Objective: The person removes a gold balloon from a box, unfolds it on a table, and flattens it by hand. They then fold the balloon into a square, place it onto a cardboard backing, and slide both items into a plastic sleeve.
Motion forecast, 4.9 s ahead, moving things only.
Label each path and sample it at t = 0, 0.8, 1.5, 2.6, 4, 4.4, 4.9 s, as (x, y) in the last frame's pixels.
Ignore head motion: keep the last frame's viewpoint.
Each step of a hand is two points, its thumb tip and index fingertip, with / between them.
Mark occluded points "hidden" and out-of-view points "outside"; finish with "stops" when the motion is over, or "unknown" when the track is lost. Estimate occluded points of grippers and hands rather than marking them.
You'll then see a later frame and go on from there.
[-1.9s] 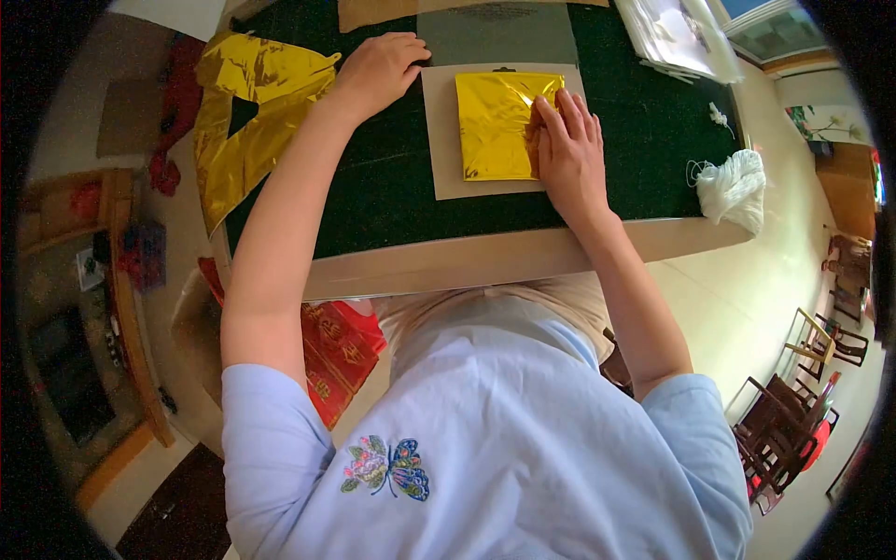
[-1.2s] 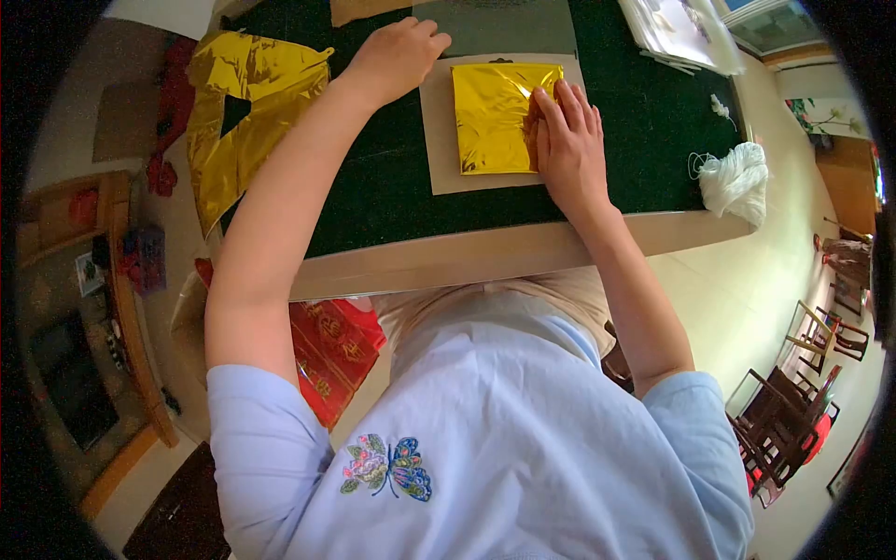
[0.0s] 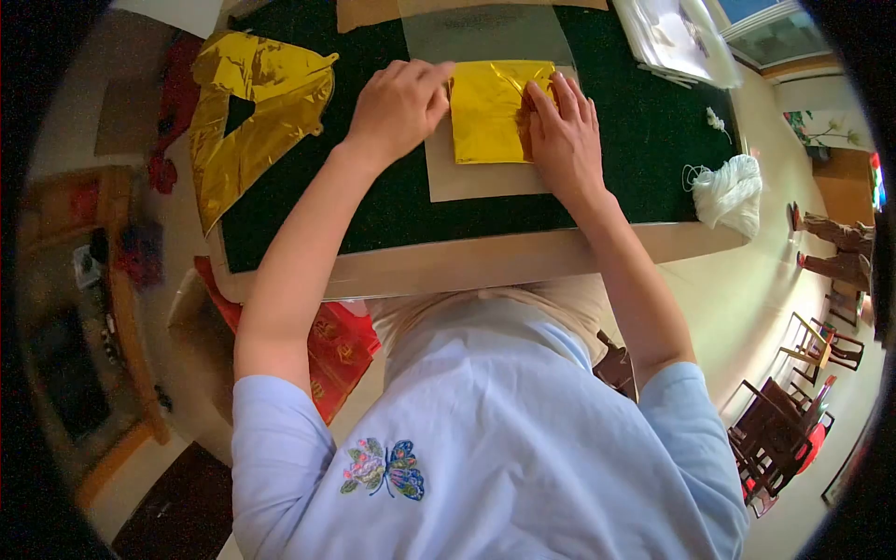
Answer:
folded gold foil balloon: (503, 112) (471, 173) (471, 173) (489, 158) (478, 120) stops
cardboard backing card: (501, 130) (501, 130) (501, 130) (489, 141) (470, 116) stops
clear plastic sleeve with warning text: (486, 36) (470, 53) (477, 88) (493, 140) (481, 134) stops
left hand: (439, 93)/(445, 72) (390, 91)/(382, 76) (398, 141)/(400, 127) (417, 206)/(400, 194) (523, 270)/(520, 224) (529, 253)/(525, 213) (526, 249)/(528, 214)
right hand: (535, 114)/(537, 85) (540, 88)/(543, 84) (571, 138)/(569, 145) (570, 192)/(591, 196) (519, 153)/(521, 131) outside outside

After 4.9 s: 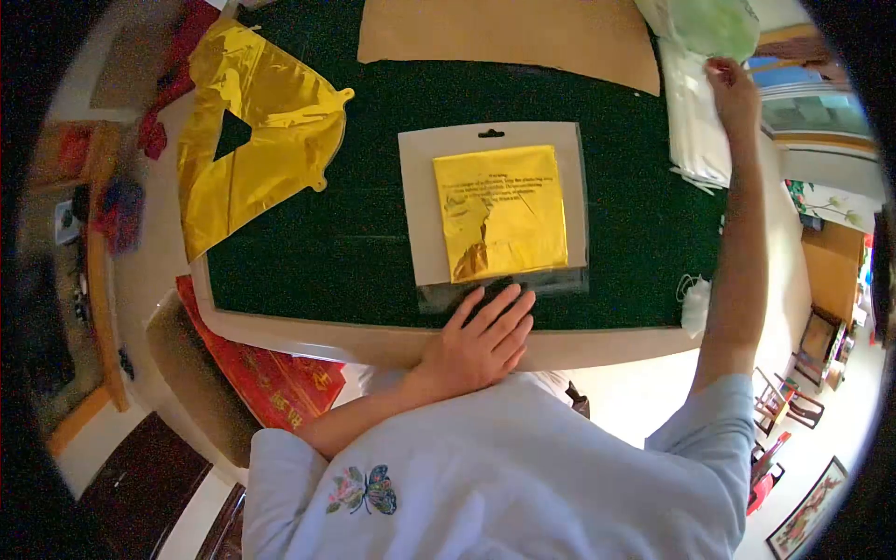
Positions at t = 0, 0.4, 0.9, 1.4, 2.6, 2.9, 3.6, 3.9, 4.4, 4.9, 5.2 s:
folded gold foil balloon: (500, 213) (500, 213) (500, 213) (500, 213) (500, 213) (500, 213) (489, 214) (492, 211) (494, 213) (471, 249) (467, 254)
cardboard backing card: (493, 203) (493, 203) (493, 203) (493, 203) (493, 203) (493, 203) (484, 203) (486, 202) (490, 203) (460, 242) (458, 246)
clear plastic sleeve with warning text: (496, 214) (496, 214) (496, 209) (495, 202) (484, 210) (484, 211) (485, 212) (487, 211) (489, 210) (467, 246) (465, 251)
small white plastic straw: (715, 69) (570, 288) (570, 264) (571, 232) (561, 227) (561, 227) (561, 230) (564, 223) (569, 223) (548, 235) (546, 252)
thin peel-off adhesive liner strip: hidden hidden hidden hidden hidden hidden (552, 308) (563, 299) (470, 293) (374, 359) hidden
right hand: (700, 71)/(705, 64) (582, 304)/(593, 299) (585, 283)/(595, 275) (581, 273)/(590, 271) (571, 282)/(570, 283) (568, 281)/(568, 283) (568, 275)/(568, 279) (570, 275)/(569, 279) (576, 276)/(576, 269) (574, 277)/(567, 265) (564, 297)/(556, 289)

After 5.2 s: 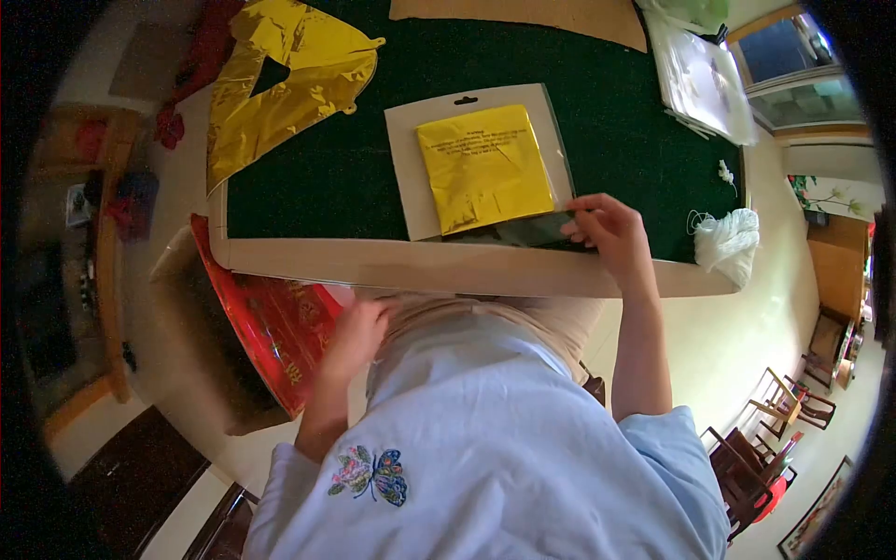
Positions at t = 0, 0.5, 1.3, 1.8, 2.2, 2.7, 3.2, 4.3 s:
folded gold foil balloon: (484, 168) (485, 170) (481, 160) (481, 154) (480, 151) (489, 163) (493, 213) (507, 152)
cardboard backing card: (476, 161) (478, 163) (477, 153) (476, 146) (474, 143) (482, 156) (485, 205) (512, 137)
clear plastic sleeve with warning text: (482, 169) (482, 172) (481, 160) (478, 148) (475, 145) (485, 156) (488, 205) (515, 137)
left hand: (387, 311)/(391, 296) (400, 302)/(397, 285) (431, 231)/(430, 217) (429, 213)/(425, 206) (425, 210)/(424, 200) (397, 201)/(398, 189) (401, 295)/(410, 292) (459, 78)/(456, 75)
right hand: (578, 211)/(569, 206) (580, 234)/(569, 214) (557, 228)/(552, 212) (555, 205)/(560, 197) (561, 198)/(561, 185) (578, 194)/(573, 182) (428, 295)/(419, 262) (621, 338)/(616, 332)

